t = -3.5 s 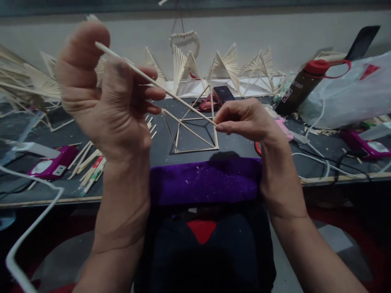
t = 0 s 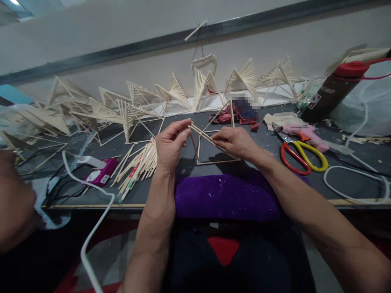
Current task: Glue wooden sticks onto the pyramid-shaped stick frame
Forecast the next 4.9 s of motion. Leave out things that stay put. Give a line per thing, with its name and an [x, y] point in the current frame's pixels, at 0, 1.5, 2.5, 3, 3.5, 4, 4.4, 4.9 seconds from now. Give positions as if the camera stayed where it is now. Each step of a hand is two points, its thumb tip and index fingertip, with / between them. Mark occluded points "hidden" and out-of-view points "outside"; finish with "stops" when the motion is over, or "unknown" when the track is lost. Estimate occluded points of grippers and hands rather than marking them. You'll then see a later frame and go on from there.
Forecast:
thin wooden stick: [210, 140] [208, 137] [210, 140] [206, 136] [256, 140] [269, 147] stops
pink hot glue gun: [305, 133] [305, 133] [305, 133] [305, 133] [305, 133] [305, 133] [308, 128] [315, 127]
right hand: [214, 142]/[210, 142] [214, 140]/[209, 141] [213, 142]/[208, 143] [213, 140]/[209, 140] [252, 137]/[251, 140] [314, 135]/[317, 138] [314, 135]/[319, 137] [315, 131]/[319, 135]

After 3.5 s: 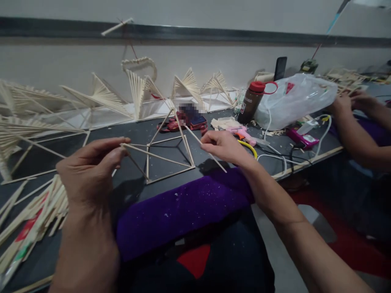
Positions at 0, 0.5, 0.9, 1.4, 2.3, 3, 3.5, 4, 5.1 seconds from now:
thin wooden stick: [205, 148] [218, 151] stops
pink hot glue gun: [241, 133] [241, 133] [240, 133] [244, 132] [164, 63] [187, 61] [149, 97] [157, 113] [156, 117]
right hand: [200, 147]/[200, 150] [247, 136]/[249, 138] [246, 137]/[250, 137] [246, 133]/[249, 136] [184, 84]/[179, 86] [207, 79]/[196, 94] [175, 107]/[175, 123] [162, 122]/[166, 138] [162, 128]/[170, 145]

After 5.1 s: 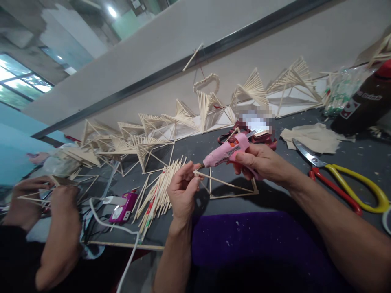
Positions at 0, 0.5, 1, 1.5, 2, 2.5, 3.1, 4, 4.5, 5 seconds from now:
thin wooden stick: [295, 175] [295, 175] [295, 175] [295, 175] [295, 175] [295, 175] [295, 175] [301, 179] [227, 170] [221, 171]
pink hot glue gun: [229, 151] [230, 150] [230, 150] [229, 149] [228, 150] [228, 149] [321, 101] [331, 144] stops
right hand: [231, 156]/[237, 170] [232, 156]/[236, 170] [232, 156]/[236, 170] [231, 156]/[236, 170] [231, 156]/[236, 167] [231, 155]/[238, 166] [325, 102]/[307, 117] [290, 168]/[296, 170] [233, 171]/[228, 171] [225, 170]/[219, 170]

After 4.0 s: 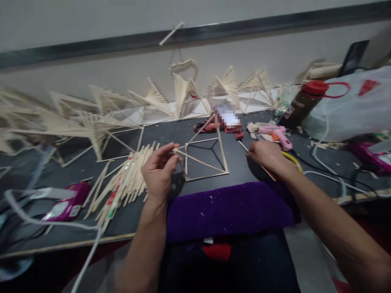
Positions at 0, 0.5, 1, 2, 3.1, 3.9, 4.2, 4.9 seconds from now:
thin wooden stick: [257, 160] [204, 145] [198, 149] [199, 151] [199, 153] stops
left hand: [178, 155]/[172, 146] [177, 157]/[172, 147] [177, 157]/[171, 148] [177, 157]/[174, 148] [177, 155]/[174, 147] [173, 156]/[170, 146] [160, 149]/[161, 156] [176, 158]/[160, 138]
right hand: [250, 153]/[253, 156] [209, 151]/[204, 151] [200, 153]/[195, 153] [200, 155]/[193, 156] [200, 156]/[195, 158] stops

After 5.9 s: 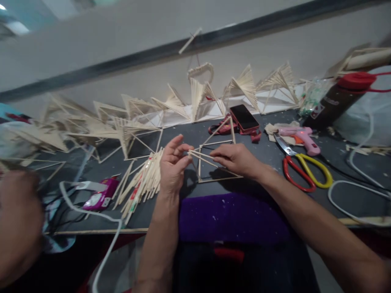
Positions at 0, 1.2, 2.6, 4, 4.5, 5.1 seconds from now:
small beige scrap of tape: hidden hidden [266, 141] hidden [189, 218] [231, 233]
left hand: [194, 158]/[182, 139] [195, 155]/[182, 137] [194, 158]/[183, 138] [232, 210]/[235, 204] [193, 204]/[194, 200] [237, 224]/[243, 214]
right hand: [214, 159]/[209, 160] [245, 173]/[246, 174] [262, 133]/[258, 132] [217, 208]/[208, 206] [259, 170]/[249, 159] [266, 188]/[257, 186]

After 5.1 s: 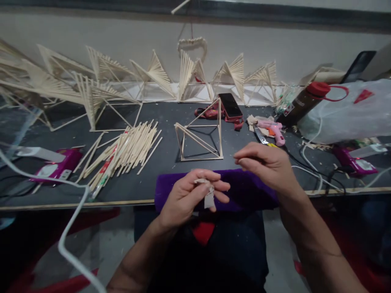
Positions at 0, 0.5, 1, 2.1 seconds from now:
small beige scrap of tape: [208, 195] [195, 201] [222, 196] hidden
left hand: [215, 187]/[220, 180] [205, 189]/[197, 203] [222, 209]/[234, 205] [190, 176]/[194, 172]
right hand: [240, 161]/[233, 160] [227, 197]/[219, 196] [222, 193]/[212, 190] [210, 173]/[209, 175]

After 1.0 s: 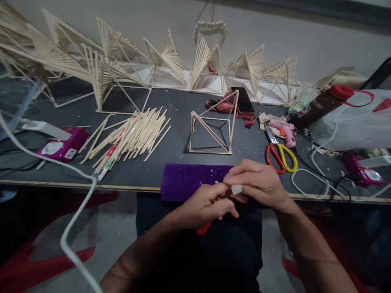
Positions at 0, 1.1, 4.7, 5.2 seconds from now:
left hand: [235, 202]/[245, 200] [202, 167]/[206, 163] [196, 162]/[191, 148] [235, 183]/[231, 162]
right hand: [237, 186]/[227, 183] [221, 165]/[220, 168] unknown

